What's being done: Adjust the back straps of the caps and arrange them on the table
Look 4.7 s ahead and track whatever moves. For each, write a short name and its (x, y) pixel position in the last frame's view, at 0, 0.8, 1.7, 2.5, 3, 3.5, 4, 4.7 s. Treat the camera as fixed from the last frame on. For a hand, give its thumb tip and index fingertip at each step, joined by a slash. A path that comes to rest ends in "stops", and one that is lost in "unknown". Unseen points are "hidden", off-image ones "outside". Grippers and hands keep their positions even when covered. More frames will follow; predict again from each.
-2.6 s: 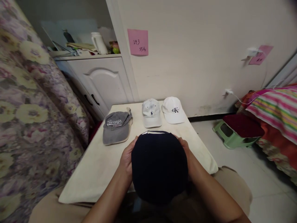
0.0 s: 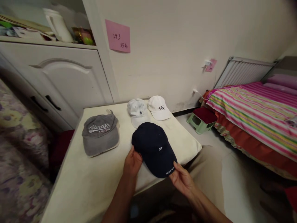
navy baseball cap: (154, 148) (178, 129) (178, 131) (178, 131) (179, 134) stops
right hand: (173, 163)/(172, 158) (194, 140)/(192, 137) (194, 145)/(196, 141) (195, 147)/(197, 142) (195, 154)/(198, 150) (177, 158)/(178, 162) (146, 155)/(146, 157) (146, 155)/(147, 157)

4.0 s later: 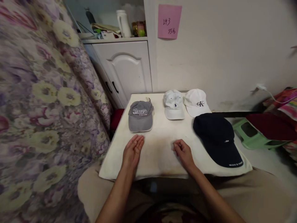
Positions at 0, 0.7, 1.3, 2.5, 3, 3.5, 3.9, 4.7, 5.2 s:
gray "Always" baseball cap: (141, 116) (141, 116) (141, 116) (170, 150) (170, 156) (168, 161) (160, 165) (174, 176) (179, 192)
left hand: (139, 140)/(138, 136) (132, 138)/(131, 133) (126, 123)/(130, 123) (156, 147)/(159, 143) (153, 143)/(154, 139) (149, 149)/(149, 142) (133, 147)/(138, 146) (154, 164)/(154, 162) (158, 171)/(157, 168)
right hand: (174, 144)/(173, 146) (174, 145)/(174, 147) (173, 144)/(173, 147) (185, 142)/(181, 139) (191, 147)/(183, 143) (195, 157)/(185, 150) (198, 152)/(186, 154) (213, 164)/(198, 155) (220, 183)/(214, 173)

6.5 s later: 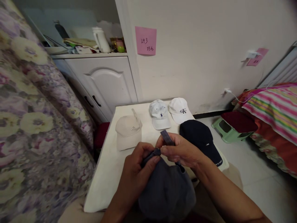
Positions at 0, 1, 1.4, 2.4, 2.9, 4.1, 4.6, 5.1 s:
gray "Always" baseball cap: (167, 186) (157, 190) (155, 189) (151, 187) (149, 190) stops
left hand: (158, 155)/(155, 155) (148, 157)/(150, 157) (148, 157)/(152, 155) (139, 153)/(145, 155) (143, 156)/(143, 158) (146, 156)/(145, 165) stops
right hand: (160, 151)/(161, 147) (147, 152)/(152, 152) (147, 151)/(152, 152) (150, 143)/(152, 148) (148, 147)/(149, 149) (150, 157)/(153, 156) (151, 156)/(151, 153) (154, 154)/(154, 157)

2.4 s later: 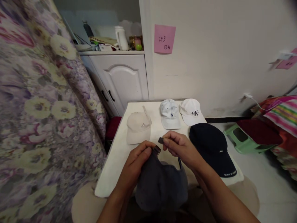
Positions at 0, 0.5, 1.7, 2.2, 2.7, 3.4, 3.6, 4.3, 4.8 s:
gray "Always" baseball cap: (161, 183) (160, 185) (162, 187) (161, 186) (160, 185) (162, 187) (163, 187) (166, 186) (167, 186)
left hand: (152, 148)/(157, 151) (156, 151)/(155, 153) (159, 151)/(156, 160) (160, 150)/(156, 159) (159, 151)/(157, 159) (162, 153)/(158, 161) (164, 154)/(160, 161) stops
right hand: (163, 140)/(164, 145) (161, 143)/(162, 146) (163, 153)/(164, 153) (163, 152)/(163, 150) (166, 151)/(165, 155) (164, 153)/(165, 153) (165, 153)/(165, 152) (166, 154)/(166, 152) (166, 155)/(164, 152)

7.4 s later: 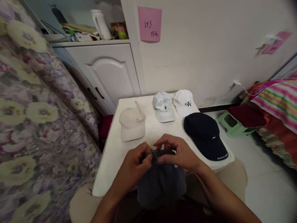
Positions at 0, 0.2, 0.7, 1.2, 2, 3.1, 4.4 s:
gray "Always" baseball cap: (161, 181) (161, 181) (162, 178) (160, 180) (158, 178) (155, 183) (154, 183)
left hand: (152, 155)/(147, 161) (151, 154)/(146, 161) (152, 153)/(147, 159) (154, 154)/(150, 159) (152, 160)/(151, 163) (155, 160)/(155, 160) (154, 156)/(153, 160)
right hand: (157, 161)/(154, 147) (155, 161)/(152, 151) (157, 157)/(155, 150) (157, 155)/(159, 153) (161, 151)/(162, 151) (156, 161)/(158, 158) (155, 151)/(156, 153)

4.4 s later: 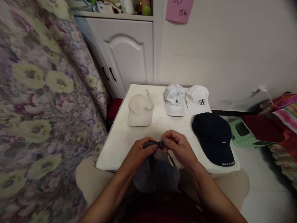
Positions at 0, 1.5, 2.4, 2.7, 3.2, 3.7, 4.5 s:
right hand: (163, 141)/(163, 143) (164, 144)/(166, 146) (164, 146)/(164, 149) (164, 146)/(166, 144) (164, 146)/(165, 144) (162, 145)/(165, 141) (161, 153)/(162, 148)

